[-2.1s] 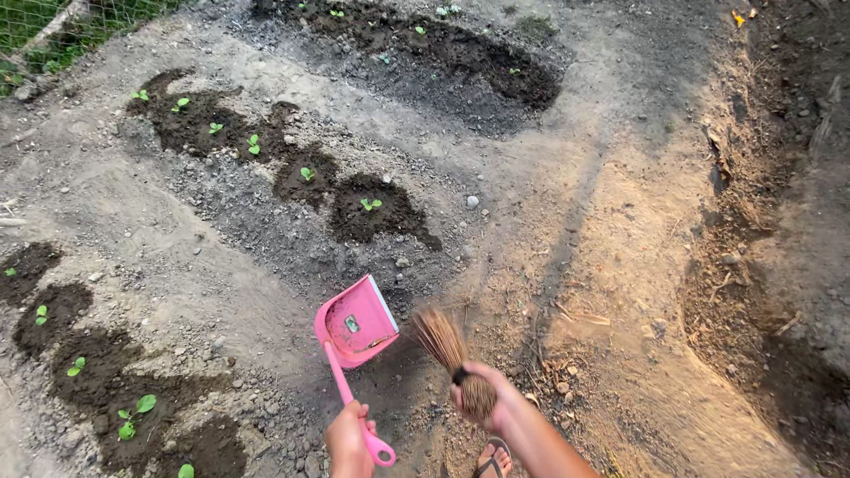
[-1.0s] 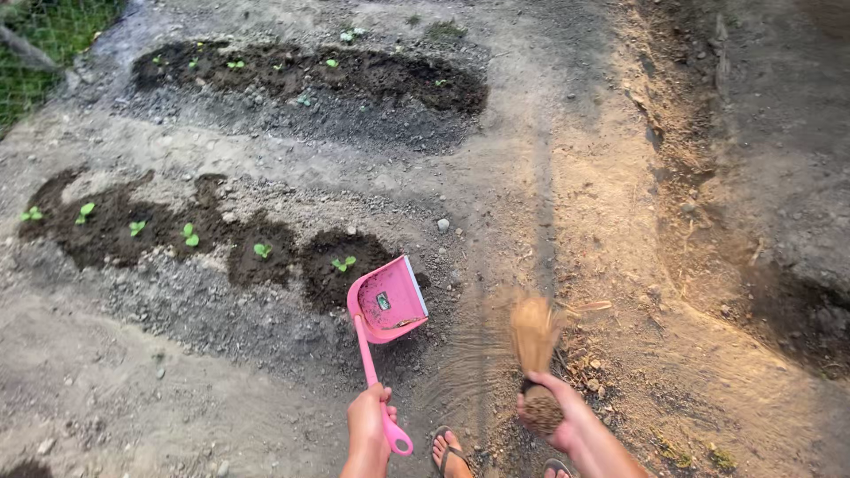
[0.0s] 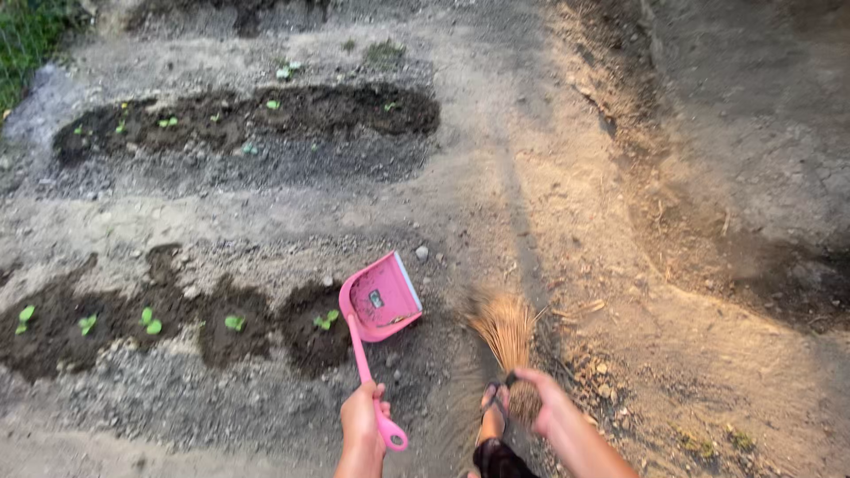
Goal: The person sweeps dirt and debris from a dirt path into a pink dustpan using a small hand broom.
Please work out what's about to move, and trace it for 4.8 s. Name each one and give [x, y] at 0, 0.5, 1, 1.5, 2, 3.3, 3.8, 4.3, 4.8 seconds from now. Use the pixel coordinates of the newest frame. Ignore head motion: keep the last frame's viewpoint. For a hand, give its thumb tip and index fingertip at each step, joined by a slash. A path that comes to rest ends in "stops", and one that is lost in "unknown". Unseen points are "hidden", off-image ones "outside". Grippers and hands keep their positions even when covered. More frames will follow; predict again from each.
pink long-handled dustpan: [379, 301] [373, 261] [371, 252] [362, 240] [364, 219] [388, 180] [396, 150] [385, 96] [387, 98]
brown stick hand broom: [511, 352] [469, 300] [452, 279] [486, 276] [456, 266] [518, 234] [465, 178] [461, 151] [468, 175]
left hand: [373, 382]/[382, 386] [371, 338]/[379, 343] [373, 324]/[381, 329] [358, 310]/[366, 315] [346, 289]/[353, 295] [371, 229]/[375, 233] [385, 198]/[388, 203] [373, 151]/[372, 158] [373, 151]/[374, 155]
right hand: [518, 370]/[512, 378] [475, 306]/[470, 318] [472, 289]/[464, 304] [482, 278]/[474, 291] [432, 278]/[429, 288] [513, 227]/[509, 238] [478, 177]/[465, 191] [463, 155]/[453, 168] [492, 182]/[481, 192]

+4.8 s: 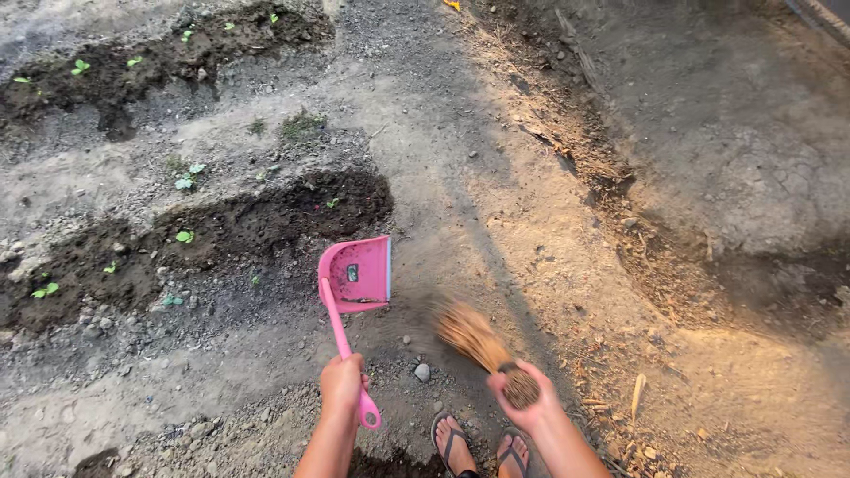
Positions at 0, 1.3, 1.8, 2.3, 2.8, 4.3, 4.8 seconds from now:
pink long-handled dustpan: [355, 278] [407, 223] [432, 193] [425, 140] [433, 121] [504, 86] [534, 73]
brown stick hand broom: [483, 348] [469, 267] [598, 324] [464, 200] [557, 295] [562, 209] [591, 183]
left hand: [359, 360]/[361, 365] [402, 291]/[404, 293] [419, 256]/[420, 259] [408, 199]/[406, 204] [403, 169]/[400, 172] [465, 128]/[461, 128] [496, 115]/[492, 118]
right hand: [519, 359]/[505, 365] [464, 296]/[460, 303] [612, 350]/[605, 343] [467, 211]/[458, 223] [552, 310]/[542, 313] [572, 231]/[557, 237] [567, 207]/[571, 202]

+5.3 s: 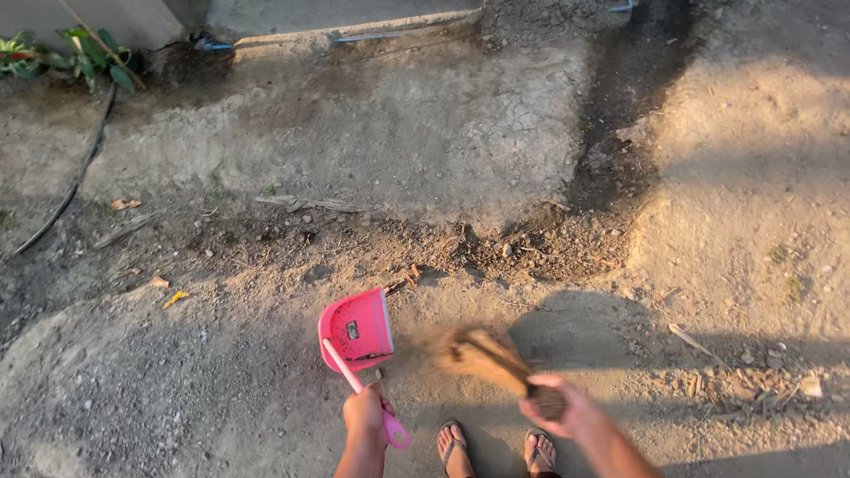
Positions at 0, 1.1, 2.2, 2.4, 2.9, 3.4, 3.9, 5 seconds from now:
pink long-handled dustpan: [355, 332] [372, 287] [349, 243] [341, 236] [353, 222] [368, 203] [401, 201] [453, 182]
brown stick hand broom: [498, 365] [601, 350] [419, 233] [386, 226] [427, 245] [461, 236] [481, 232] [542, 230]
left hand: [377, 389]/[375, 394] [370, 353]/[369, 355] [356, 293]/[356, 297] [344, 285]/[343, 287] [340, 270]/[338, 271] [353, 248]/[353, 250] [373, 242]/[372, 244] [430, 221]/[428, 223]
right hand: [530, 377]/[530, 388] [566, 361]/[562, 367] [413, 257]/[406, 267] [383, 244]/[380, 252] [399, 261]/[394, 269] [463, 247]/[459, 258] [496, 248]/[489, 257] [541, 237]/[537, 250]

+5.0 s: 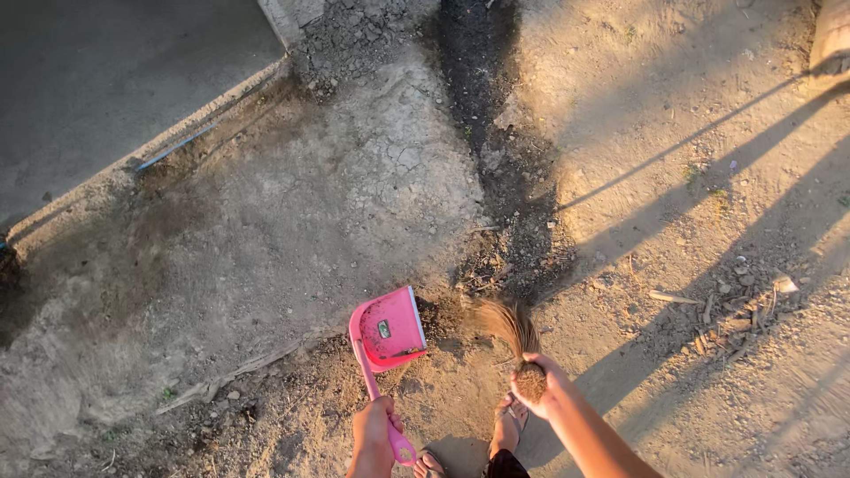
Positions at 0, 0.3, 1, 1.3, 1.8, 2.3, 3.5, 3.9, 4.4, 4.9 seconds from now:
pink long-handled dustpan: [386, 332] [399, 329] [427, 310] [442, 296] [492, 244] [503, 231] [594, 236] [625, 261] [635, 267] [674, 272]
brown stick hand broom: [519, 343] [482, 347] [530, 308] [582, 315] [642, 307] [610, 277] [686, 328] [792, 360] [804, 365] [757, 411]
left hand: [391, 402]/[390, 405] [401, 395]/[402, 400] [420, 380]/[422, 380] [437, 356]/[438, 358] [470, 302]/[468, 303] [469, 282]/[467, 283] [575, 295]/[573, 299] [608, 326]/[610, 335] [610, 333]/[611, 343] [638, 374]/[644, 390]
right hand: [526, 357]/[527, 368] [489, 369]/[486, 380] [537, 323]/[533, 334] [547, 348]/[542, 354] [640, 334]/[627, 345] [615, 298]/[606, 307] [715, 354]/[693, 366] [795, 404]/[778, 412] [822, 398]/[806, 408] [807, 430]/[789, 441]

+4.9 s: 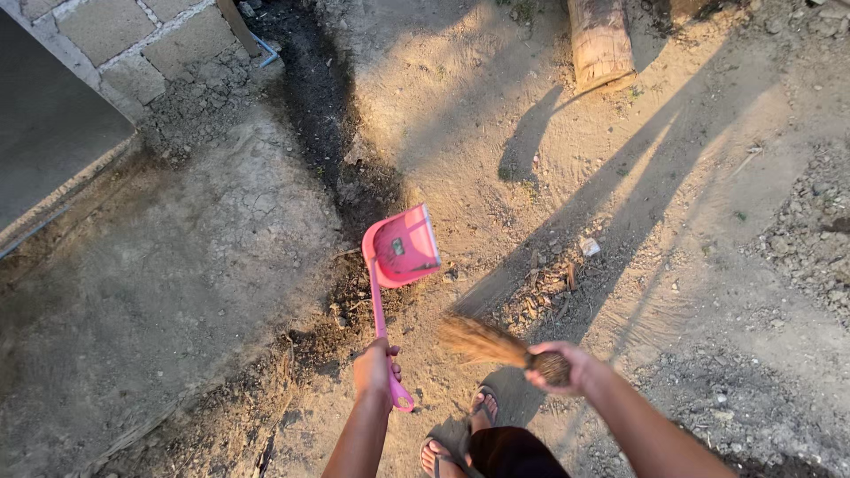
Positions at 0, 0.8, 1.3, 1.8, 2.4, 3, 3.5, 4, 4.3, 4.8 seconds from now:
pink long-handled dustpan: [400, 250] [487, 237] [527, 255] [550, 245] [518, 241] [476, 237] [520, 258] [549, 284] [553, 285] [544, 284]
brown stick hand broom: [502, 347] [604, 330] [626, 347] [660, 357] [654, 323] [584, 300] [626, 287] [670, 270] [635, 310] [640, 314]
small white scrap: [590, 247] [590, 247] [590, 247] [590, 247] [590, 247] [590, 247] [590, 247] [590, 247] [570, 258] [536, 275]
left hand: [384, 337]/[396, 349] [474, 354]/[470, 342] [523, 379]/[523, 375] [543, 369]/[541, 363] [529, 353]/[530, 356] [485, 341]/[489, 343] [503, 319]/[505, 325] [536, 299]/[534, 301] [536, 291]/[534, 290] [533, 296]/[531, 297]
right hand: [529, 350]/[530, 364] [620, 350]/[623, 357] [662, 342]/[663, 352] [701, 357]/[705, 370] [688, 340]/[690, 354] [595, 319]/[587, 327] [663, 314]/[655, 325] [677, 318]/[677, 302] [659, 369]/[641, 343] [708, 362]/[687, 349]

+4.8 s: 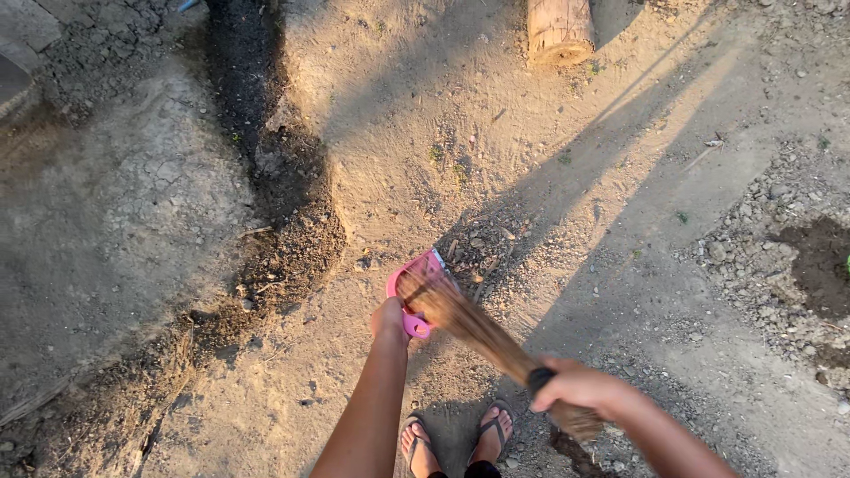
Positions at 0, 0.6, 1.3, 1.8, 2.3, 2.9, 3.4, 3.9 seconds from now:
pink long-handled dustpan: [417, 291] [410, 305] [400, 307] [401, 311] [396, 314] [404, 314] [391, 321] [402, 313]
brown stick hand broom: [489, 341] [484, 302] [530, 327] [497, 359] [448, 334] [457, 262] [481, 336] [532, 313]
pale flat wood stick: hidden hidden [424, 265] [421, 268] [412, 279] [404, 288] [393, 317] [408, 290]
small white scrap: [454, 268] [410, 288] hidden hidden hidden hidden hidden hidden
left hand: [400, 304]/[403, 304] [384, 307]/[387, 299] [380, 326]/[383, 320] [370, 325]/[374, 325] [366, 336]/[369, 335] [360, 356]/[361, 355] [354, 357]/[356, 357] [368, 339]/[376, 338]
right hand: [538, 406]/[532, 385] [498, 369]/[498, 338] [537, 387]/[541, 363] [546, 430]/[547, 382] [472, 414]/[472, 375] [479, 319]/[483, 279] [537, 405]/[522, 349] [554, 376]/[556, 340]

